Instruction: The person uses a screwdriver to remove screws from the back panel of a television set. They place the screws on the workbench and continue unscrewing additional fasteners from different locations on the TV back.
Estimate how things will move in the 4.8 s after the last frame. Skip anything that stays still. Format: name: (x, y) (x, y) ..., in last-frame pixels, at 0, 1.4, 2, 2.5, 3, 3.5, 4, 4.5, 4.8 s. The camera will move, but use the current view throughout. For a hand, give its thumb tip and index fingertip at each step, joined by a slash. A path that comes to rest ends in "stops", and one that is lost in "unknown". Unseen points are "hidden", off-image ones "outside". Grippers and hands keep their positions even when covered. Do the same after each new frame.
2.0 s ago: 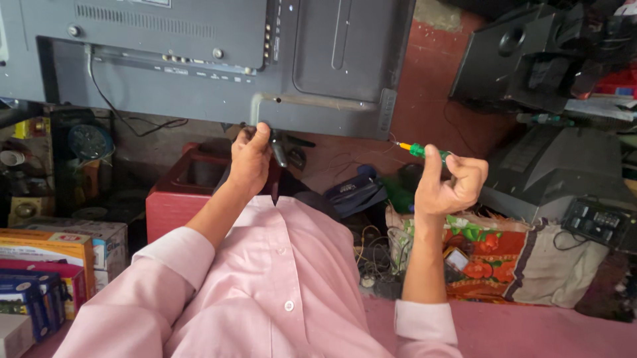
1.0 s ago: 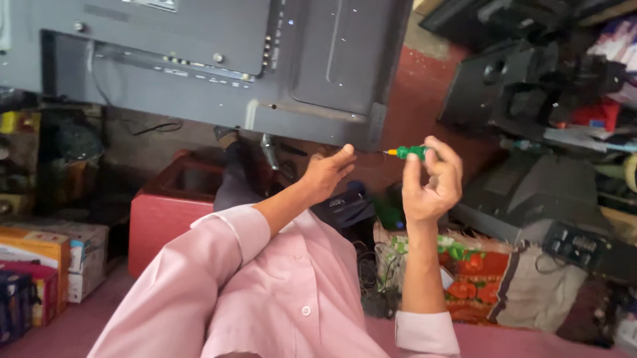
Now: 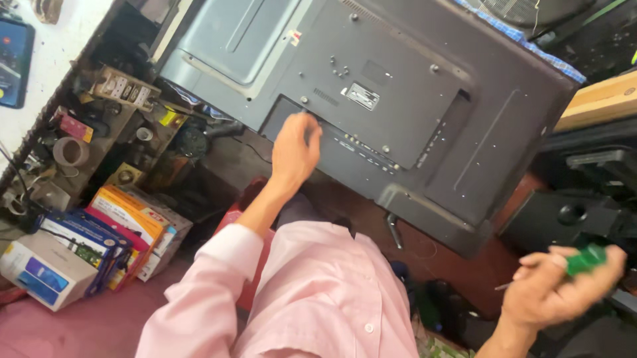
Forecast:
green-handled screwdriver: (575, 264) (336, 137) (314, 97) (176, 12) (167, 17) (163, 21) (141, 13) (149, 19) (147, 19)
small black screw: hidden (310, 152) (279, 114) (143, 27) (148, 35) hidden hidden hidden hidden
left hand: (318, 131)/(313, 127) (302, 149)/(310, 149) (270, 111)/(281, 106) (188, 100)/(190, 107) (206, 91)/(212, 97) (206, 90)/(211, 98) (207, 89)/(211, 97) (204, 87)/(209, 96) (203, 85)/(207, 94)
right hand: (555, 258)/(603, 250) (333, 130)/(364, 133) (308, 89)/(363, 65) (176, 21)/outside (169, 27)/outside (167, 33)/outside (157, 16)/outside (151, 23)/(146, 6) (140, 18)/(141, 7)

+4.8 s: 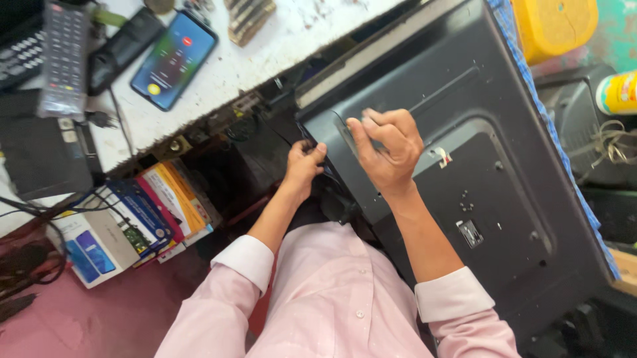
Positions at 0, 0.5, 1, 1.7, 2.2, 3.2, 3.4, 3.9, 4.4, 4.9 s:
green-handled screwdriver: (356, 125) (354, 125) (351, 125) (353, 126) (352, 127) (369, 123) (372, 122) (360, 124) (354, 126) (359, 123)
left hand: (326, 141)/(317, 139) (327, 139)/(316, 135) (329, 137)/(318, 135) (329, 136)/(316, 134) (327, 141)/(318, 139) (321, 144)/(316, 143) (320, 143)/(315, 142) (325, 139)/(317, 138) (319, 141)/(315, 142) (312, 143)/(303, 138)
right hand: (351, 121)/(366, 124) (344, 118)/(360, 120) (352, 111)/(367, 123) (355, 116)/(367, 119) (356, 122)/(367, 126) (354, 129)/(366, 129) (349, 119)/(364, 127) (352, 121)/(366, 124) (342, 128)/(355, 138) (347, 128)/(370, 110)

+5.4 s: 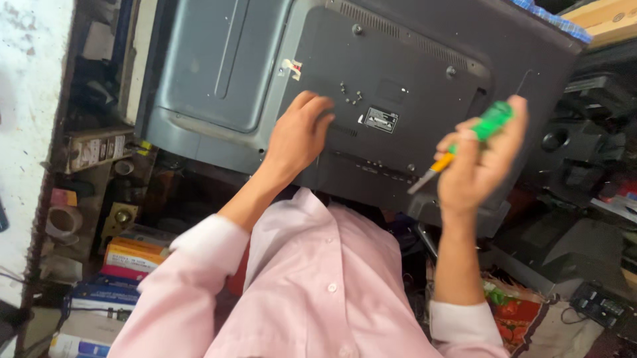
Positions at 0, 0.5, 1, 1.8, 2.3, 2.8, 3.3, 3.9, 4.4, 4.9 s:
green-handled screwdriver: (466, 142) (507, 168) (431, 147) (370, 126) (306, 50) (287, 47) (293, 45) (291, 44) (273, 48) (278, 49)
small black screw: hidden hidden (348, 130) (316, 118) (260, 60) (259, 58) (259, 60) hidden hidden hidden
left hand: (326, 116)/(326, 104) (345, 106)/(348, 103) (338, 129)/(345, 125) (311, 121)/(317, 109) (218, 151)/(196, 140) (224, 150)/(188, 144) stops
right hand: (465, 131)/(510, 104) (510, 163)/(582, 151) (439, 144)/(492, 141) (372, 122)/(422, 105) (306, 54)/(321, 25) (286, 54)/(288, 20) (292, 48)/(299, 12) (312, 35)/(315, 5) (282, 38)/(300, 35) (279, 33)/(310, 38)

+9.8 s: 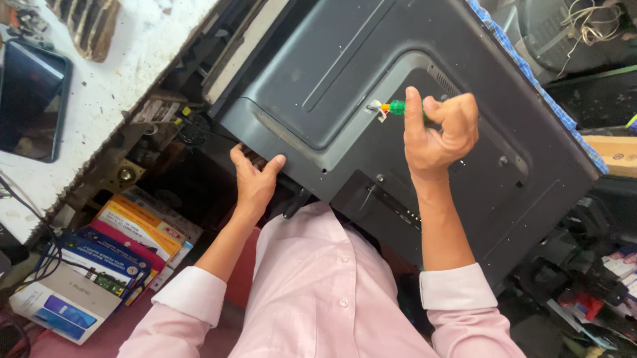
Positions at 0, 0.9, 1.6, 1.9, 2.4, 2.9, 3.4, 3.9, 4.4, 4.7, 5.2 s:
green-handled screwdriver: (397, 107) (399, 103) (389, 100) (404, 104) (540, 196) (539, 262) (521, 218) (478, 184) (466, 180) (463, 175) (473, 160)
small black screw: hidden hidden hidden hidden hidden hidden hidden (397, 154) (391, 147) (390, 142) (395, 140)
left hand: (281, 157)/(250, 141) (281, 157)/(252, 141) (290, 146)/(253, 133) (287, 153)/(251, 136) (363, 170)/(366, 159) (416, 143)/(407, 140) (409, 137)/(406, 136) (393, 145)/(397, 145) (383, 142)/(387, 143) (383, 139)/(387, 141) (388, 134)/(394, 137)
right hand: (408, 93)/(427, 105) (414, 100)/(429, 107) (403, 95)/(414, 103) (390, 95)/(414, 102) (558, 185)/(617, 182) (526, 259)/(556, 250) (504, 216)/(522, 206) (484, 180)/(512, 184) (467, 173)/(504, 177) (467, 171)/(514, 172) (471, 158)/(528, 150)

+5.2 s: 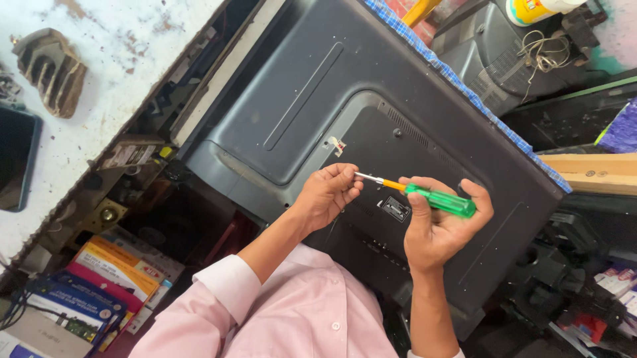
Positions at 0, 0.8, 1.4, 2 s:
green-handled screwdriver: (416, 192) (429, 107) (419, 97) (413, 95)
small black screw: (355, 173) (386, 101) (386, 101) hidden
left hand: (349, 168)/(354, 170) (290, 193)/(290, 183) (235, 192)/(181, 176) (236, 186)/(207, 172)
right hand: (414, 190)/(463, 181) (424, 103)/(452, 98) (406, 93)/(442, 70) (424, 90)/(440, 89)

